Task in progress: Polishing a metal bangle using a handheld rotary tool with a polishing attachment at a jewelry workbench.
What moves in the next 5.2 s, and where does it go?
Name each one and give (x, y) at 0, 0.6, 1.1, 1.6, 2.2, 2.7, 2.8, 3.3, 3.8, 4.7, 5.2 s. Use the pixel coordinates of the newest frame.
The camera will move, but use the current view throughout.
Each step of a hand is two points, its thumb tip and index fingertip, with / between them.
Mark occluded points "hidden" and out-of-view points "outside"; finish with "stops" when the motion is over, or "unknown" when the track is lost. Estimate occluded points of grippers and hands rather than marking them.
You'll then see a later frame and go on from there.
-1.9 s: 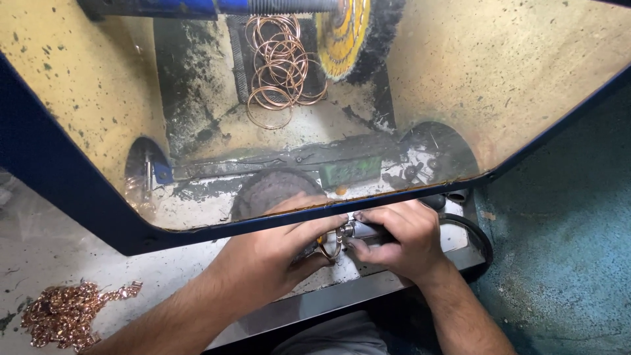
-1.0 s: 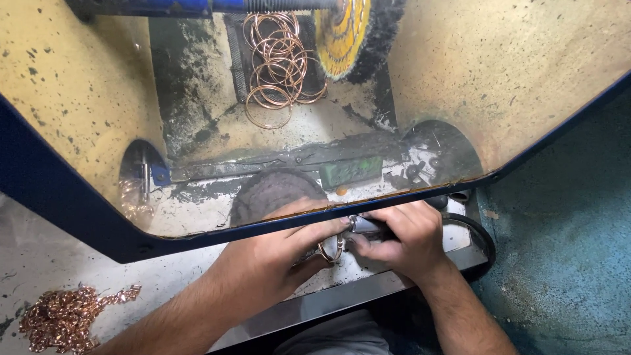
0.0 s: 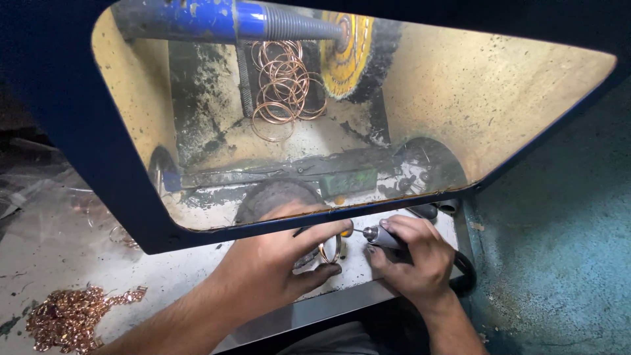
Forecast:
rotary tool with yellow polishing wheel: (386, 238) (369, 231) (366, 233) (366, 232) (373, 230) (386, 229) (393, 224) (405, 219) (372, 232) stops
left hand: (338, 267)/(349, 224) (334, 265)/(339, 217) (334, 261)/(342, 209) (334, 261)/(340, 209) (333, 259)/(341, 208) (331, 265)/(339, 211) (334, 262)/(345, 224) (328, 266)/(344, 229) (341, 268)/(352, 219) (333, 263)/(341, 208) (336, 262)/(343, 206)
right hand: (376, 242)/(389, 225) (356, 236)/(367, 216) (350, 234)/(364, 218) (350, 236)/(364, 217) (358, 236)/(372, 215) (366, 230)/(384, 213) (374, 224)/(402, 206) (386, 212)/(413, 209) (355, 242)/(369, 220) stops

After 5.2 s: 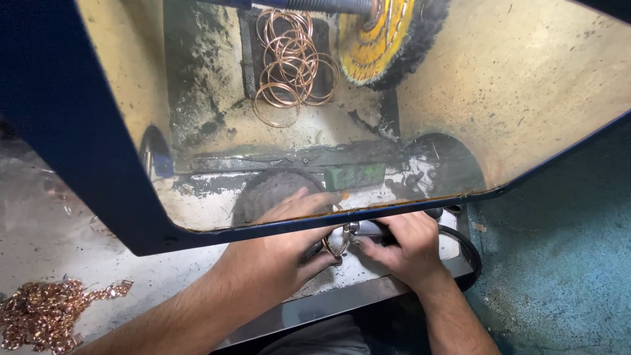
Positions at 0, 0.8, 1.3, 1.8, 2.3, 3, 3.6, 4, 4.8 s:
rose-gold bangle: (336, 242) (335, 242) (337, 246) (335, 245) (338, 245) (344, 248) (371, 243) (366, 250) (333, 242)
rotary tool with yellow polishing wheel: (371, 229) (370, 229) (370, 234) (409, 234) (395, 252) (391, 247) (426, 258) (415, 270) (391, 283)
left hand: (339, 262)/(352, 203) (338, 264)/(352, 204) (331, 264)/(357, 224) (323, 273)/(357, 233) (316, 250)/(359, 234) (299, 255)/(360, 232) (326, 262)/(331, 250) (332, 264)/(349, 250) (316, 240)/(326, 223)
right hand: (355, 237)/(371, 212) (355, 237)/(370, 215) (356, 240)/(367, 218) (394, 242)/(410, 215) (355, 263)/(376, 235) (358, 248)/(377, 223) (392, 255)/(402, 223) (383, 273)/(395, 239) (362, 288)/(366, 256)

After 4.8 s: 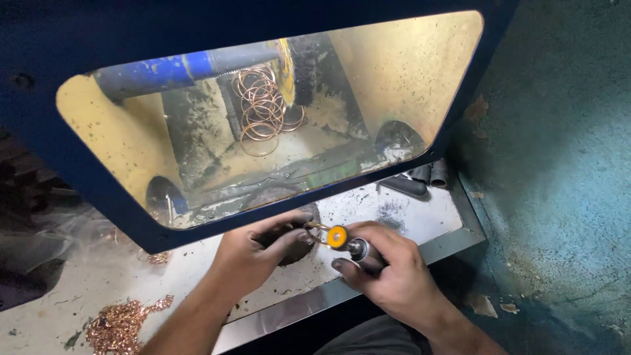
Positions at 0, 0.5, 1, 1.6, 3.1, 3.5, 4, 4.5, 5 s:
rose-gold bangle: (315, 234) (305, 236) (299, 233) (310, 230) (309, 222) (308, 224) (311, 226) (253, 262) (246, 262)
rotary tool with yellow polishing wheel: (365, 254) (355, 260) (358, 234) (346, 223) (368, 214) (346, 225) (347, 225) (382, 213) (387, 212)
left hand: (300, 235)/(307, 220) (299, 225)/(310, 211) (297, 207)/(307, 209) (308, 208)/(311, 203) (305, 208)/(304, 195) (302, 208)/(299, 204) (304, 211)/(300, 206) (239, 266)/(248, 235) (118, 341)/(124, 318)
right hand: (338, 263)/(341, 237) (330, 280)/(344, 230) (349, 240)/(356, 219) (329, 230)/(340, 214) (358, 215)/(362, 202) (330, 230)/(338, 216) (328, 229)/(340, 216) (367, 215)/(376, 199) (373, 215)/(385, 201)

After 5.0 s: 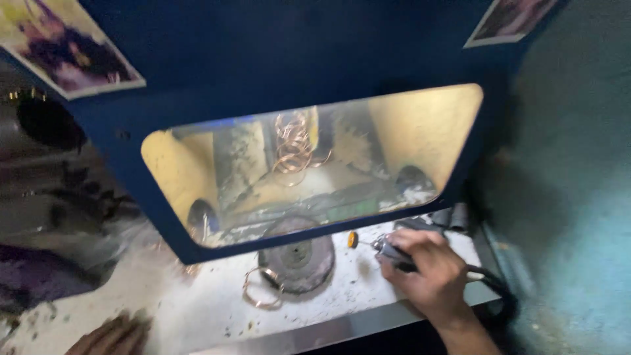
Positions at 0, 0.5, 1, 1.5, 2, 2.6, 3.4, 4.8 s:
rotary tool with yellow polishing wheel: (394, 253) (441, 275) (355, 316) (342, 334) (347, 337) (350, 338) (357, 338) (430, 334)
small metal blade: hidden hidden hidden hidden hidden (435, 227) (435, 234) (498, 320)
dark gray utility knife: (419, 226) (419, 226) (419, 226) (451, 218) hidden hidden hidden hidden
left hand: (143, 341)/(152, 320) (289, 298)/(293, 276) (375, 305)/(367, 283) (370, 341)/(369, 298) (379, 345)/(374, 301) (382, 342)/(378, 304) (383, 341)/(382, 305) (426, 346)/(417, 332)
right hand: (381, 254)/(393, 242) (432, 276)/(434, 259) (400, 310)/(385, 297) (435, 216)/(440, 201) (430, 234)/(436, 222) (434, 234)/(439, 228) (439, 243)/(440, 225) (510, 326)/(508, 318)

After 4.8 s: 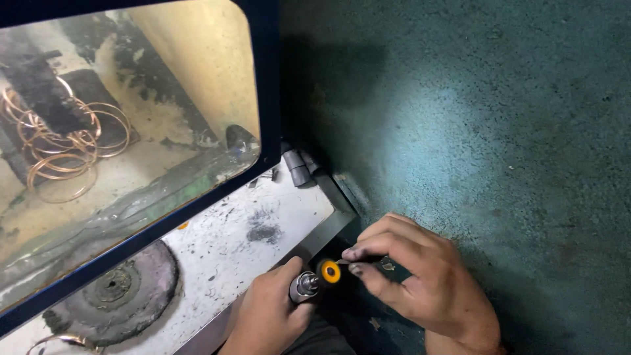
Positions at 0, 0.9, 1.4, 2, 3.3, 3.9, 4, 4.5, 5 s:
small metal blade: (344, 262) (340, 257) (341, 256) (357, 230) (342, 254) (344, 255) (344, 257) (345, 257) (367, 247)
left hand: (304, 299)/(293, 292) (305, 301)/(296, 283) (306, 300)/(296, 285) (303, 292)/(303, 275) (307, 297)/(296, 286) stops
right hand: (354, 264)/(351, 256) (346, 251)/(350, 253) (349, 253)/(351, 254) (372, 235)/(375, 203) (346, 254)/(352, 256) (351, 255)/(356, 255) (352, 257)/(356, 255) (353, 256)/(357, 256) (372, 256)/(382, 254)

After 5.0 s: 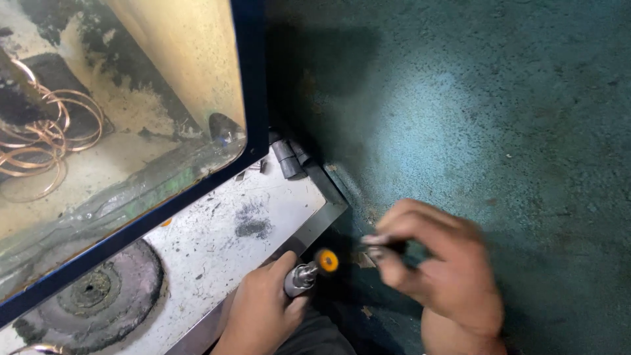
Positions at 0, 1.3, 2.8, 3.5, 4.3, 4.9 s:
rotary tool with yellow polishing wheel: (301, 279) (303, 279) (299, 278) (301, 279) (303, 279) (288, 270)
small metal blade: (365, 247) (343, 254) (357, 247) (342, 252) (342, 250) (287, 175)
left hand: (303, 297)/(292, 283) (301, 298)/(294, 279) (297, 300)/(296, 272) (299, 301)/(295, 274) (300, 301)/(296, 275) (302, 275)/(299, 277)
right hand: (370, 256)/(380, 253) (351, 255)/(360, 256) (370, 250)/(372, 248) (346, 247)/(351, 250) (349, 247)/(356, 252) (295, 179)/(287, 168)

